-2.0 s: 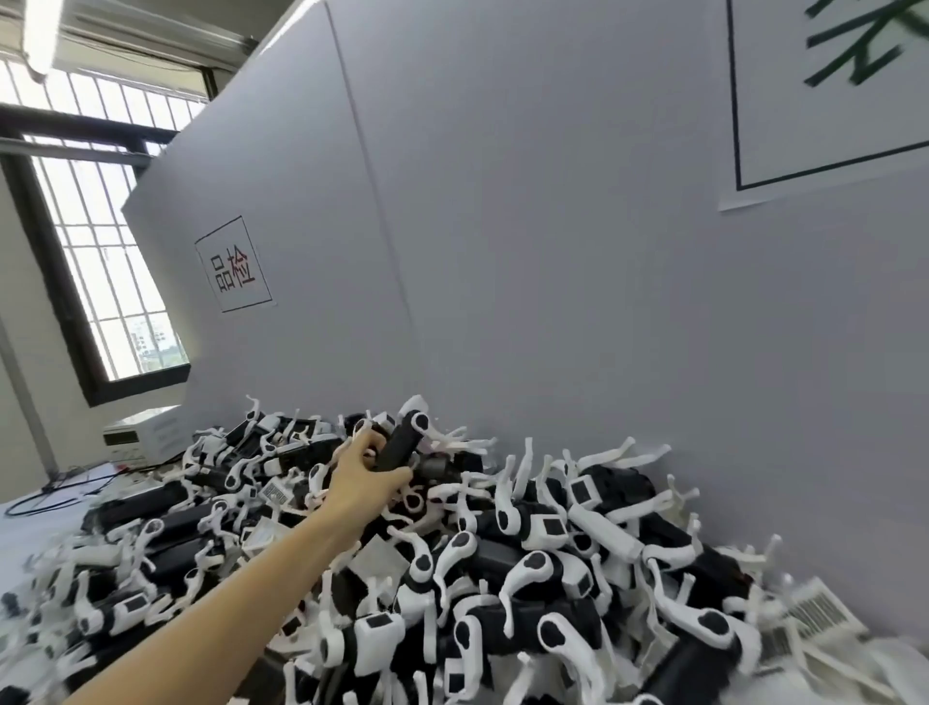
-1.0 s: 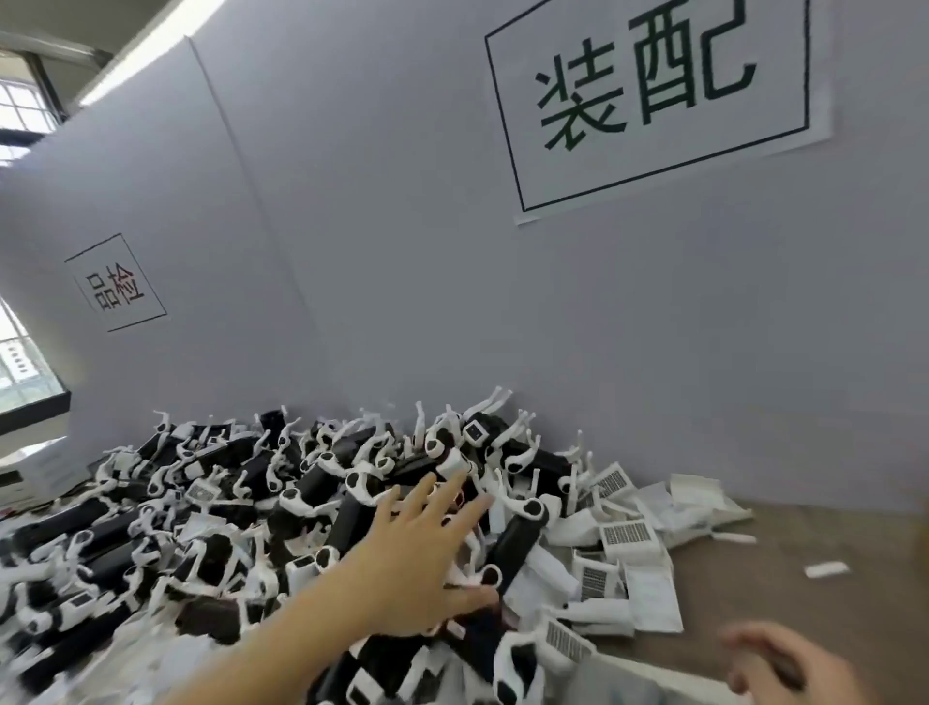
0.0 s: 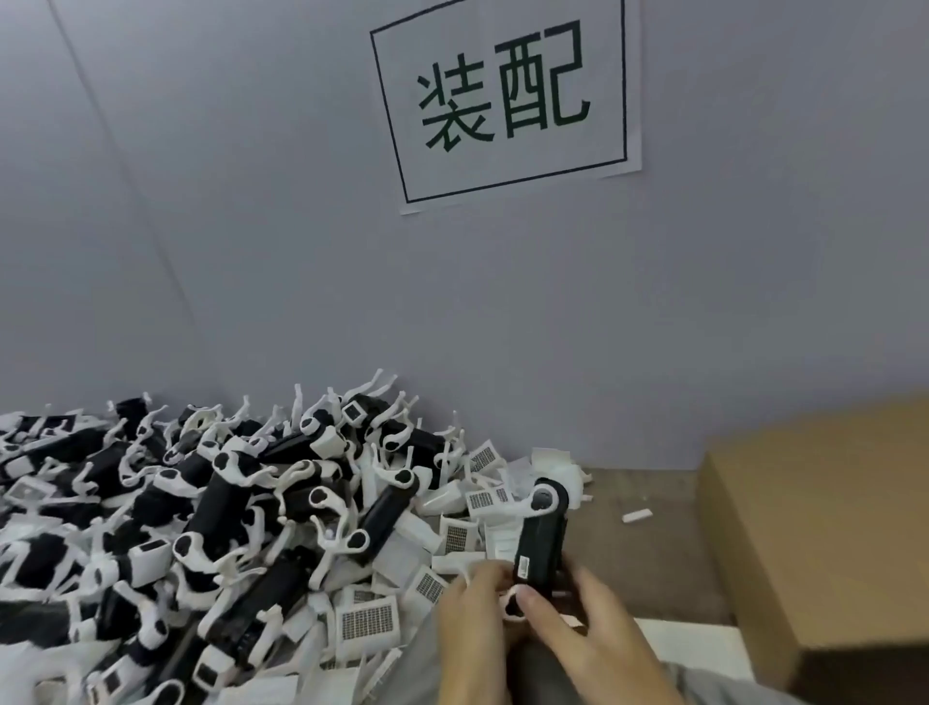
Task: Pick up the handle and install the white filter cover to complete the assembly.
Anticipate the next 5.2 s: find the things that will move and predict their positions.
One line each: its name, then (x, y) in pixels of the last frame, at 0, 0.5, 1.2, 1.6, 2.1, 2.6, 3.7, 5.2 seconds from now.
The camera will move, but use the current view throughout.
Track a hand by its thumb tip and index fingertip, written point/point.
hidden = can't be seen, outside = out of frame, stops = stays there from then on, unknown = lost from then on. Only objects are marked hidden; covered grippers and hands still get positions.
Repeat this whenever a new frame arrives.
black handle with white legs: (539, 545) (497, 543) (533, 561) (523, 548) (576, 572) (450, 559) (482, 559) (411, 556)
left hand: (507, 585)/(526, 586) (506, 513)/(534, 531) (547, 550)/(551, 545) (543, 567)/(541, 550) (567, 606)/(579, 567) (442, 517)/(482, 521) (472, 525)/(493, 523) (378, 538)/(406, 514)
right hand: (509, 593)/(513, 563) (491, 603)/(515, 530) (512, 621)/(505, 580) (541, 615)/(540, 527) (546, 556)/(569, 527) (545, 562)/(518, 557) (515, 604)/(494, 625) (568, 584)/(553, 577)

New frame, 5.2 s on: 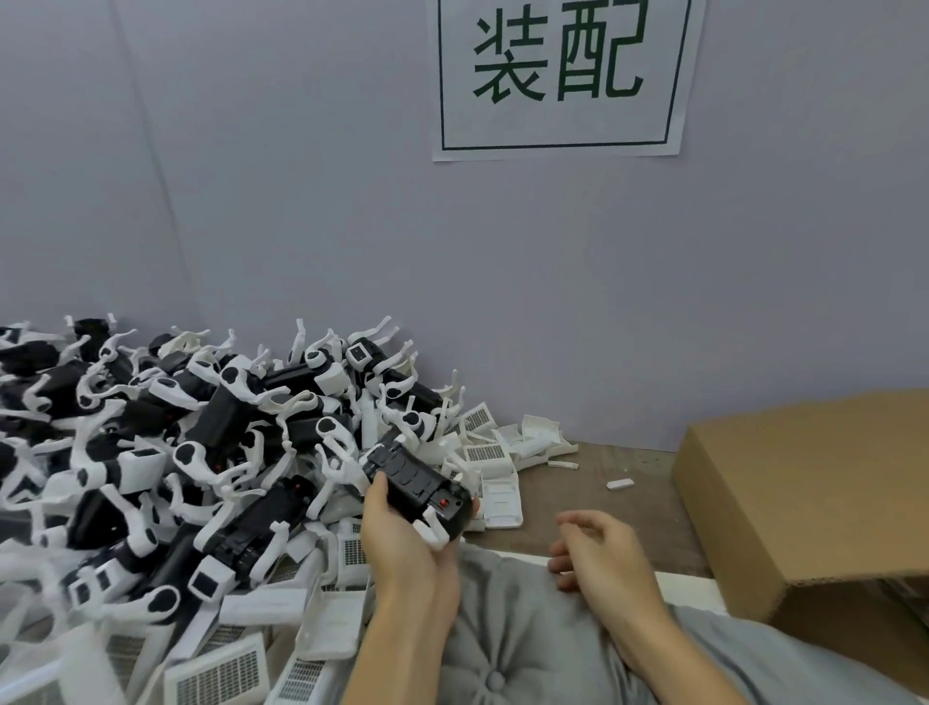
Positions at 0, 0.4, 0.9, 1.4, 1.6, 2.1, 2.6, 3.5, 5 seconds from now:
black handle with white legs: (421, 488) (463, 497) (481, 487) (518, 490) (528, 497) (526, 490) (538, 492) (555, 499) (544, 491)
white filter cover with grille: hidden hidden (602, 481) (617, 506) (618, 492) (560, 517) (584, 492) (554, 498) (546, 492)
left hand: (390, 468)/(418, 449) (466, 456)/(477, 452) (477, 466)/(477, 471) (521, 462)/(540, 478) (534, 472)/(535, 489) (529, 487)/(520, 478) (519, 474)/(530, 475) (545, 469)/(562, 484) (527, 481)/(548, 470)
right hand: (565, 530)/(552, 522) (521, 513)/(539, 499) (607, 485)/(602, 486) (628, 505)/(631, 495) (623, 493)/(635, 486) (558, 486)/(565, 466) (553, 471)/(590, 434) (568, 466)/(542, 485) (551, 487)/(539, 469)

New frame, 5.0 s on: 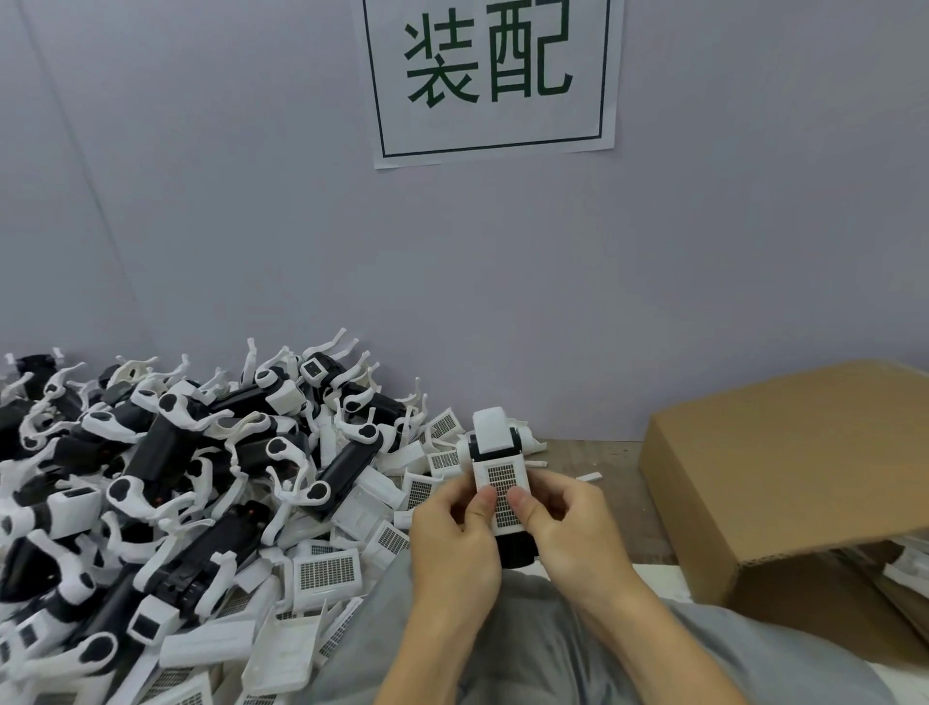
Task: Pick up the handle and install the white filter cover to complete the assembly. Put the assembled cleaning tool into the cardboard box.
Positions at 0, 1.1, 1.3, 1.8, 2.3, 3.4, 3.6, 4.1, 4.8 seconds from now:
black handle with white legs: (501, 493) (526, 478) (575, 504) outside hidden hidden hidden hidden hidden
white filter cover with grille: (502, 494) (531, 469) (588, 488) hidden hidden hidden hidden hidden hidden
black handle with white legs: hidden hidden hidden hidden hidden (349, 382) (375, 385) (499, 483) (538, 479)
left hand: (485, 484)/(504, 471) (488, 470)/(528, 480) (482, 491)/(517, 498) (493, 518)/(523, 512) (500, 533)/(526, 524) (375, 376)/(347, 423) (365, 360)/(379, 388) (498, 475)/(499, 458) (528, 507)/(545, 477)
right hand: (508, 488)/(493, 472) (506, 499)/(516, 482) (582, 467)/(566, 513) outside (628, 462)/(602, 457) (553, 539)/(530, 527) (552, 540)/(526, 530) (505, 551)/(520, 471) (539, 530)/(541, 460)

